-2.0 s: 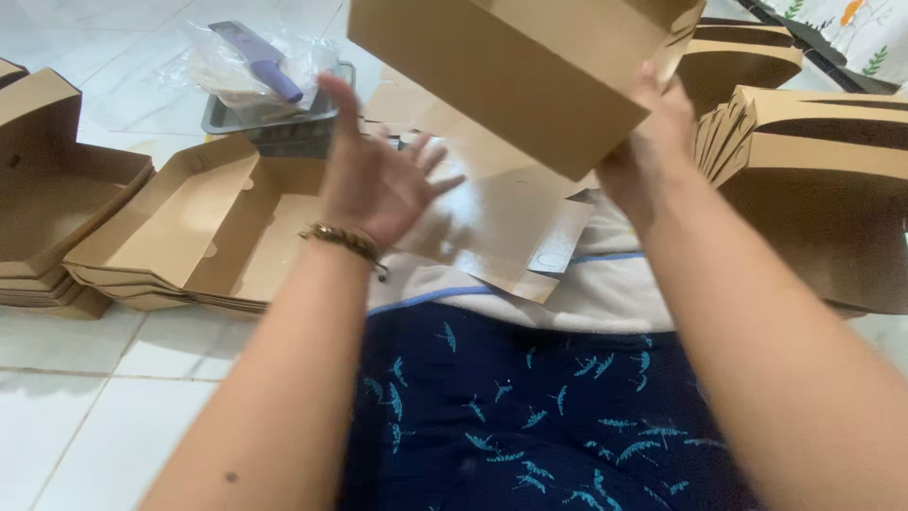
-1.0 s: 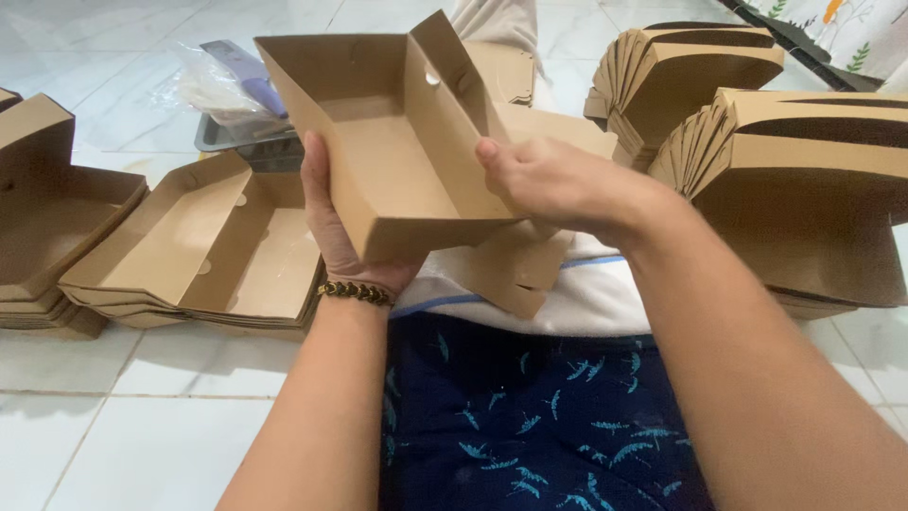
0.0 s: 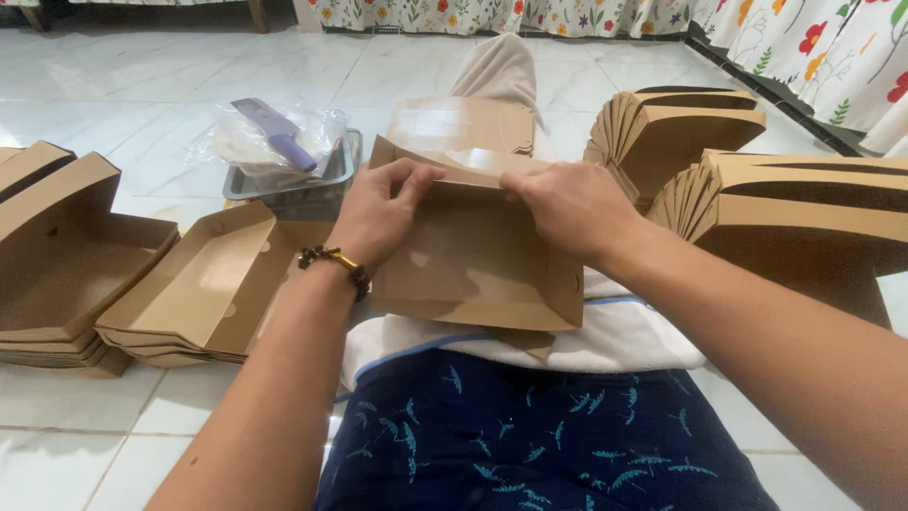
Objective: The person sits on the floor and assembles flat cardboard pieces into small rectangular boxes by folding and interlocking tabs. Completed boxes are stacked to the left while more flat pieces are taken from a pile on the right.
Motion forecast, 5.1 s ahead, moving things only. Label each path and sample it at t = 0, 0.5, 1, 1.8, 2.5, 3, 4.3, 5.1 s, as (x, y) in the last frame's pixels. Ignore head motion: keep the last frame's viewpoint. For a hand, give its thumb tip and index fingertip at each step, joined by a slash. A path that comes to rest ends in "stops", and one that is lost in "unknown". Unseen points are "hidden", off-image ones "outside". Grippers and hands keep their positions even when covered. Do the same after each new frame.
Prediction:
folded brown cardboard box: (477, 238) (478, 248) (367, 197) (216, 213) (225, 258) (230, 268) stops
die-cut brown cardboard box blank: (528, 338) (528, 338) (528, 338) (528, 338) (528, 338) (528, 338) (476, 237) (479, 206)
left hand: (432, 172)/(438, 170) (429, 189)/(421, 164) (312, 149)/(196, 141) (167, 259)/(88, 251) (199, 316)/(101, 292) (258, 296)/(177, 261) (334, 247)/(321, 205) (481, 267)/(501, 235)
right hand: (531, 194)/(512, 190) (506, 202)/(491, 198) (403, 138)/(379, 141) (394, 267)/(399, 232) (424, 269)/(425, 246) (425, 268)/(424, 247) (600, 235)/(622, 216) (541, 233)/(518, 232)

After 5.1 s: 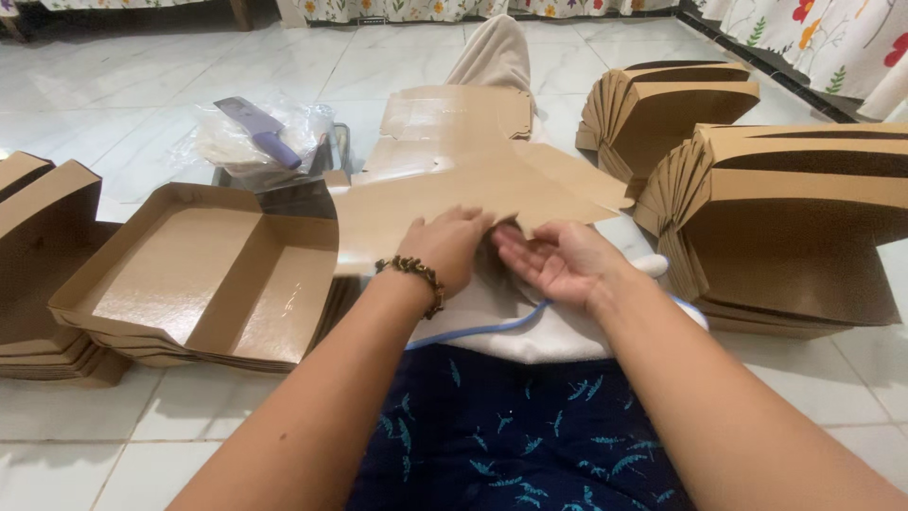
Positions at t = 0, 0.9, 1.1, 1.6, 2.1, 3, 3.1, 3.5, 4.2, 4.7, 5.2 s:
die-cut brown cardboard box blank: (468, 196) (455, 173) (459, 174) (491, 152) (478, 149) (500, 118) (504, 111) (523, 119) (520, 124) (489, 113) (491, 114)
left hand: (474, 257)/(493, 224) (476, 166)/(458, 202) (457, 197)/(419, 191) (409, 195)/(383, 154) (532, 160)/(531, 173) (538, 171)/(545, 174) (542, 166)/(548, 165) (551, 182)/(549, 182) (550, 174)/(542, 173) (543, 162)/(535, 173) (551, 177)/(544, 196)
right hand: (534, 221)/(510, 220) (560, 213)/(546, 199) (527, 220)/(512, 209) (587, 208)/(576, 194) (570, 247)/(532, 174) (552, 193)/(580, 204) (552, 190)/(585, 194) (569, 182)/(607, 194) (572, 182)/(570, 174) (605, 166)/(560, 218) (591, 178)/(561, 208)

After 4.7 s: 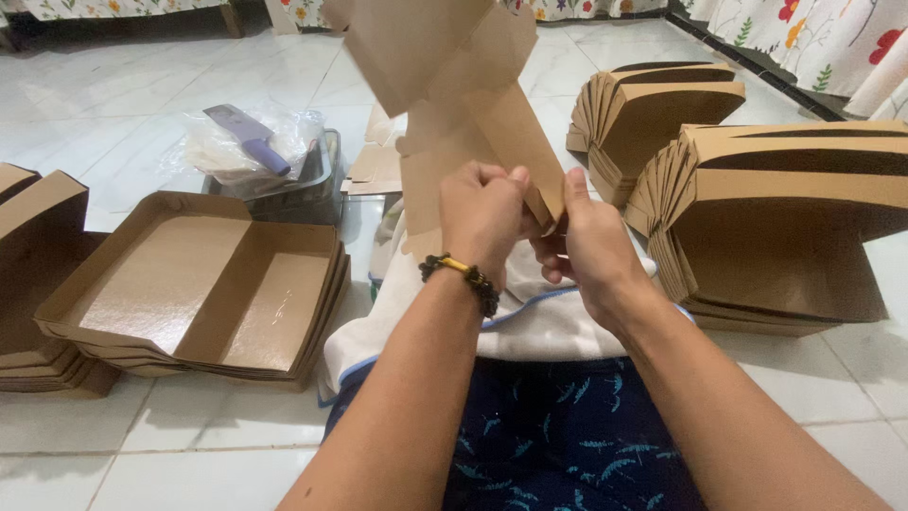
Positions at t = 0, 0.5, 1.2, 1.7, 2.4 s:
die-cut brown cardboard box blank: (461, 121) (465, 122) (452, 141) (498, 155) (532, 154)
left hand: (519, 168)/(512, 179) (528, 183)/(522, 202) (507, 175)/(498, 163) (530, 192)/(521, 192) (545, 197)/(534, 199)
right hand: (581, 170)/(538, 224) (568, 182)/(539, 213) (583, 178)/(560, 227) (568, 184)/(574, 181) (561, 175)/(585, 172)

